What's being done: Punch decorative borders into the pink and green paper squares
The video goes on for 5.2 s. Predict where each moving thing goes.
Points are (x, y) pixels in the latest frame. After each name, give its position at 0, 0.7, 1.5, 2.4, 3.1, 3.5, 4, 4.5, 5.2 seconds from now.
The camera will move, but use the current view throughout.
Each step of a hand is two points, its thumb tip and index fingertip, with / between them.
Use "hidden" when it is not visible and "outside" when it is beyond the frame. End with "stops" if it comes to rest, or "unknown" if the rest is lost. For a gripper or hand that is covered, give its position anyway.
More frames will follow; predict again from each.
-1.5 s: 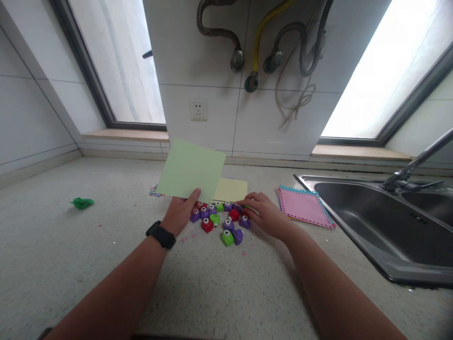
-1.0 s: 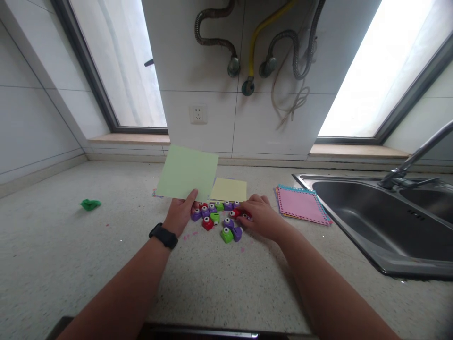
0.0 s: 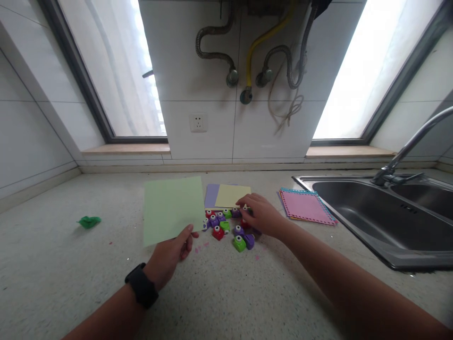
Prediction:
light green paper square: (173, 210) (181, 215) (170, 232) (171, 234) (183, 224) (191, 217) (189, 215) stops
purple craft punch: (244, 209) (226, 196) (254, 211) (248, 215) (228, 222) (220, 228) (213, 236) stops
left hand: (192, 225)/(190, 249) (196, 229)/(196, 253) (207, 235)/(204, 257) (207, 235)/(202, 259) (198, 243)/(196, 242) (202, 244)/(191, 264) (201, 239)/(197, 255) (199, 237)/(191, 256) (198, 237)/(190, 258)
right hand: (242, 210)/(238, 207) (226, 196)/(224, 193) (246, 228)/(252, 202) (240, 230)/(244, 205) (224, 223)/(226, 228) (218, 227)/(227, 239) (210, 233)/(220, 246) (208, 234)/(217, 248) (207, 234)/(214, 246)

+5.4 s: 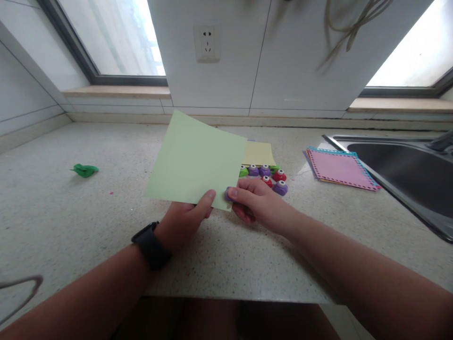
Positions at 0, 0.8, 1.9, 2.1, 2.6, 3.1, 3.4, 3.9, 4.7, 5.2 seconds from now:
light green paper square: (197, 162) (196, 163) (188, 161) (184, 158) (182, 157) (182, 159) (183, 159) (184, 161) (186, 162) (190, 174)
purple craft punch: (231, 195) (230, 194) (239, 185) (235, 190) (230, 215) (231, 207) stops
green craft punch: (271, 204) (271, 204) (271, 204) (271, 204) (271, 204) (271, 204) (271, 204) (271, 204) (260, 177) (297, 140)
left hand: (213, 192)/(203, 215) (213, 193)/(203, 216) (209, 187)/(205, 213) (206, 182)/(206, 209) (204, 178)/(206, 205) (205, 181)/(205, 207) (206, 181)/(205, 208) (207, 183)/(206, 208) (209, 184)/(207, 210) (217, 192)/(208, 215)
right hand: (225, 190)/(233, 204) (226, 190)/(234, 204) (236, 178)/(240, 196) (231, 187)/(237, 204) (225, 219)/(227, 213) (230, 210)/(233, 206) (242, 182)/(241, 183) (263, 168)/(270, 178) (256, 183)/(266, 181) (279, 158)/(296, 145)

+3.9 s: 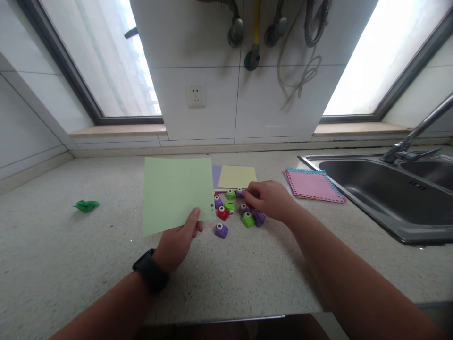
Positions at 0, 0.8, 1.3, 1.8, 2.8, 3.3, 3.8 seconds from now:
light green paper square: (178, 193) (180, 194) (183, 203) (174, 215) (176, 220) stops
green craft punch: (248, 219) (239, 202) (254, 177) (262, 186) (263, 194) (261, 196) (261, 197)
left hand: (198, 209)/(198, 233) (200, 210)/(199, 234) (207, 217)/(201, 238) (210, 218)/(203, 238) (211, 221)/(204, 240) (215, 221)/(207, 237) (213, 221)/(207, 236)
right hand: (244, 193)/(252, 200) (238, 206)/(246, 204) (248, 188)/(261, 177) (249, 204)/(265, 181) (252, 218)/(269, 191) (250, 221)/(267, 194) (249, 222)/(266, 194)

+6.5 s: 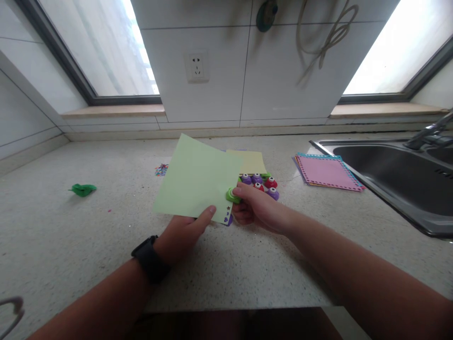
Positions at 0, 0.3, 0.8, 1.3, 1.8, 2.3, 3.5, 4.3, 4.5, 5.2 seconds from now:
light green paper square: (198, 180) (198, 180) (197, 180) (198, 179) (197, 178) (196, 177) (194, 176) (193, 177) (193, 176) (193, 171)
green craft punch: (233, 195) (232, 197) (231, 199) (229, 201) (227, 200) (228, 200) (226, 200) (225, 199) (229, 196) (240, 219)
left hand: (216, 209)/(206, 229) (216, 208)/(205, 229) (214, 208)/(206, 227) (215, 206)/(204, 227) (214, 205)/(203, 227) (213, 205)/(201, 228) (213, 206)/(202, 229) (213, 206)/(202, 229) (212, 205)/(199, 228) (199, 197)/(202, 209)
right hand: (231, 192)/(239, 196) (228, 191)/(240, 200) (227, 193)/(239, 201) (225, 195)/(236, 202) (225, 194)/(232, 202) (225, 194)/(233, 202) (221, 195)/(230, 204) (221, 194)/(231, 204) (225, 189)/(235, 199) (236, 228)/(231, 224)

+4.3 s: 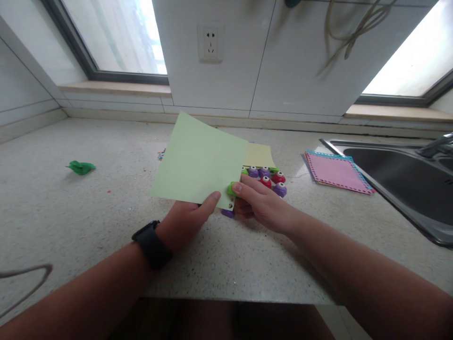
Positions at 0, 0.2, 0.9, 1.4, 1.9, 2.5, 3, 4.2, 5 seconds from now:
light green paper square: (202, 162) (202, 161) (202, 157) (223, 169) (223, 167) (254, 132) (220, 170) (194, 154) (191, 172)
green craft punch: (233, 190) (237, 187) (247, 211) (249, 215) stops
red craft punch: (278, 178) (278, 178) (278, 178) (278, 178) (278, 178) (278, 178) hidden (285, 147) (324, 151)
left hand: (220, 196)/(207, 218) (220, 194)/(205, 217) (206, 185)/(208, 198) (208, 194)/(213, 190) (211, 194)/(212, 203) (201, 176)/(211, 183) (216, 190)/(218, 198) (214, 181)/(212, 204) (219, 189)/(214, 212)
right hand: (231, 184)/(241, 195) (237, 178)/(246, 190) (244, 220)/(238, 216) (251, 205)/(246, 209) (256, 166)/(260, 179) (278, 147)/(278, 159) (256, 167)/(256, 180) (281, 153)/(283, 150) (290, 174)/(309, 149)

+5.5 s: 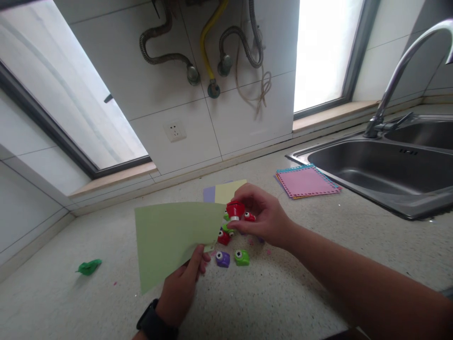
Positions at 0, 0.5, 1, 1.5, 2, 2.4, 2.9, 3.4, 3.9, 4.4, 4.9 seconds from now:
light green paper square: (176, 240) (176, 240) (178, 239) (186, 233) (189, 227) (188, 226) (185, 226) (182, 225) stops
red craft punch: (235, 210) (235, 210) (232, 210) (227, 218) (223, 222) (218, 232) (215, 237) (213, 239) stops
left hand: (202, 247)/(205, 271) (200, 248)/(206, 270) (201, 249)/(206, 270) (202, 249)/(201, 276) (206, 251)/(201, 279) (204, 249)/(201, 278) (203, 250)/(199, 279) stops
right hand: (230, 228)/(235, 205) (229, 228)/(235, 206) (227, 229)/(230, 206) (222, 222)/(227, 222) (217, 218)/(228, 231) (211, 227)/(224, 240) (207, 234)/(223, 244) (207, 233)/(220, 244) stops

